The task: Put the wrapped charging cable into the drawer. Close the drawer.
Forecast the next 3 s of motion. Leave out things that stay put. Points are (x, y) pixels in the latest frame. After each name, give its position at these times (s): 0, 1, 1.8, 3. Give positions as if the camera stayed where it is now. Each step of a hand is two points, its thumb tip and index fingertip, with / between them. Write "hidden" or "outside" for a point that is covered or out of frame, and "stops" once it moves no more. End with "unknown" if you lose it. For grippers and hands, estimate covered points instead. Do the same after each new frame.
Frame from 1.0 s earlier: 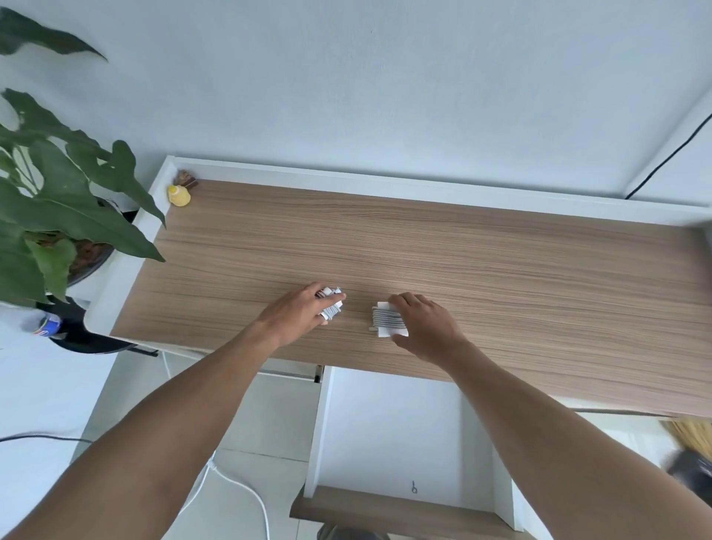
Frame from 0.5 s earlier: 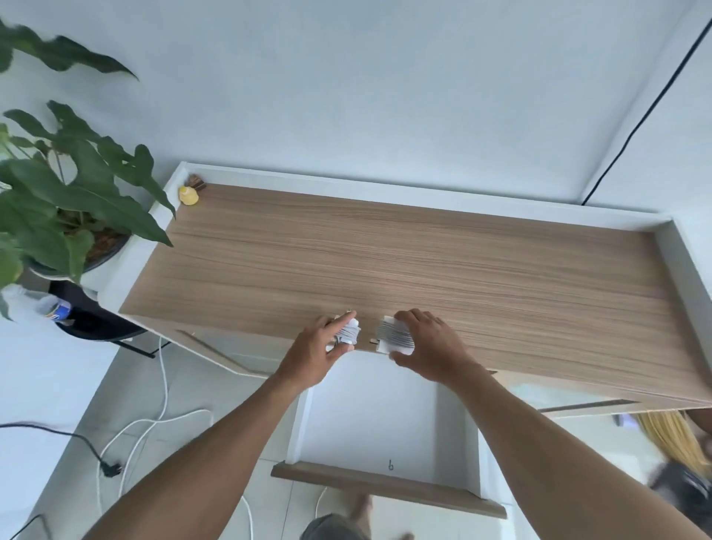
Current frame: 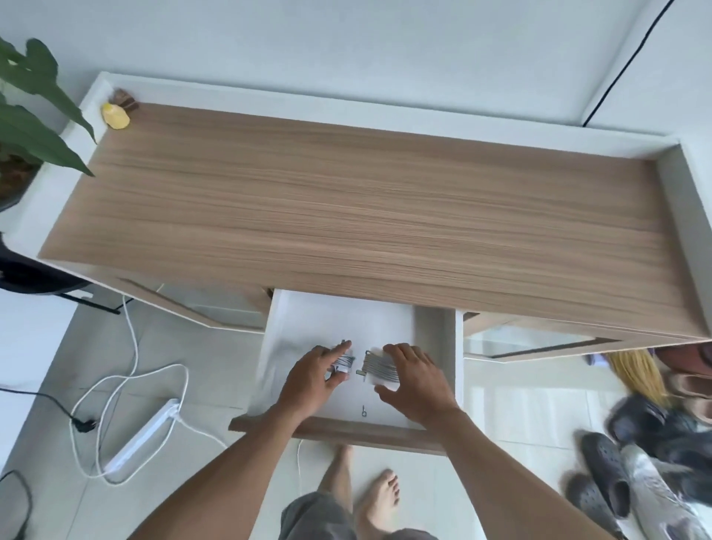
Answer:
small wrapped white charging cable: (342, 363) (350, 350) (351, 361) (351, 361)
left hand: (346, 370)/(348, 337) (355, 367)/(345, 329) (351, 350)/(348, 341) (292, 404)/(295, 405)
right hand: (376, 385)/(382, 348) (374, 383)/(383, 340) (417, 357)/(413, 360) (444, 440)/(435, 432)

